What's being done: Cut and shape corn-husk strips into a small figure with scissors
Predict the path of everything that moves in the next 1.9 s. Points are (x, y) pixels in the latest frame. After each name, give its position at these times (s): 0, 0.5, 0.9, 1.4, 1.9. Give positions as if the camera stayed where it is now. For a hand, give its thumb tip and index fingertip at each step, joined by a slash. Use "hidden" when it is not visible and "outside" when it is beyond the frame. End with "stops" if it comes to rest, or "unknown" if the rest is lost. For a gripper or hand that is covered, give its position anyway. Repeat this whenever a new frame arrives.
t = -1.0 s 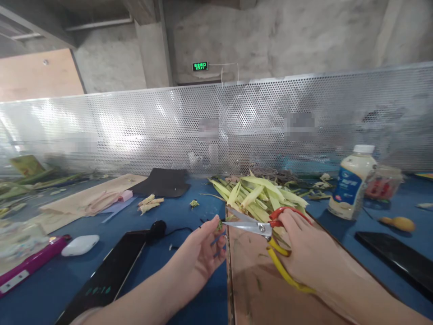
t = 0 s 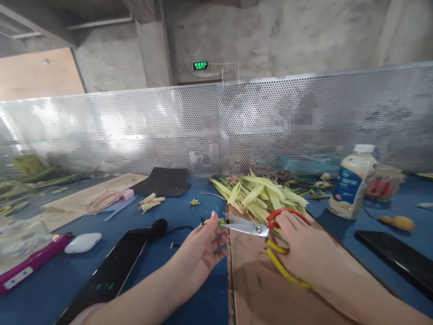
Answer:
left hand: (219, 213)/(219, 226) (216, 211)/(226, 230) (216, 213)/(227, 234) (215, 213)/(228, 235) (217, 213)/(220, 226)
right hand: (274, 234)/(276, 229) (273, 237)/(275, 234) (273, 239)/(275, 238) (273, 239)/(274, 239) unknown

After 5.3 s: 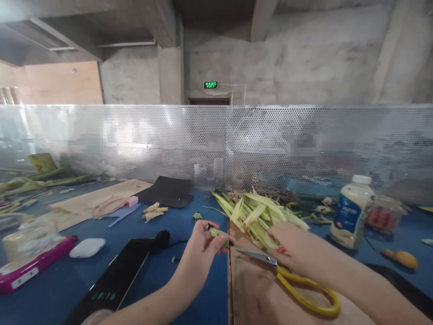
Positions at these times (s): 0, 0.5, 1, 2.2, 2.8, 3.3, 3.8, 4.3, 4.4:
scissors with red and yellow handles: (281, 265) (277, 251) (273, 240) (267, 250) (267, 250) (266, 253) (266, 255) stops
left hand: (226, 230)/(216, 231) (225, 231)/(223, 230) (226, 231)/(226, 231) (228, 242)/(227, 239) (228, 244)/(227, 240) (228, 243)/(225, 240) (226, 244)/(228, 239) stops

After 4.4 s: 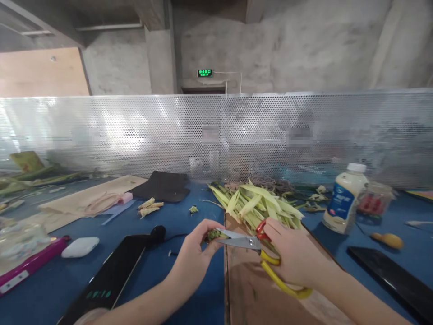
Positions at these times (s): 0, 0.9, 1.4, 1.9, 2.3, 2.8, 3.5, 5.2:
scissors with red and yellow handles: (261, 246) (261, 247) (262, 246) (264, 238) (266, 236) (262, 239) (262, 240) (259, 244)
small green corn-husk figure: (214, 235) (215, 236) (215, 236) (220, 236) (215, 229) (212, 230) (212, 232) (233, 265)
left hand: (221, 238)/(224, 234) (220, 242)/(224, 234) (220, 243)/(223, 234) (226, 238)/(224, 236) (220, 226)/(221, 227) (223, 230)/(220, 226) (222, 230)/(220, 227) (238, 251)/(248, 266)
right hand: (267, 252)/(266, 240) (269, 251)/(268, 241) (268, 249)/(267, 240) (267, 241)/(270, 235) (268, 240)/(270, 240) (264, 244)/(267, 238) (264, 243)/(267, 237) (237, 248)/(235, 248)

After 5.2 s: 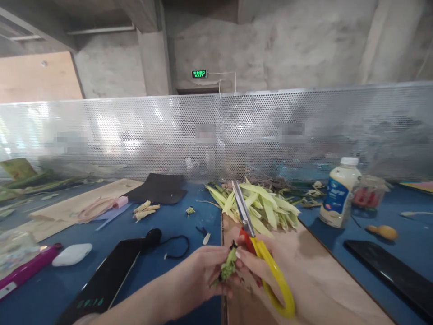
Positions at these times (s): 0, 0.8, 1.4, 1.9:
scissors with red and yellow handles: (254, 242) (260, 244) (264, 250) (261, 248)
small green corn-husk figure: (229, 265) (239, 258) (237, 259) (230, 261)
left hand: (233, 250)/(243, 265) (241, 263)/(246, 270) (241, 266)/(230, 258) (237, 269)/(233, 256)
right hand: (232, 247)/(231, 247) (240, 256)/(239, 256) (242, 260)/(239, 253) (240, 257)/(242, 254)

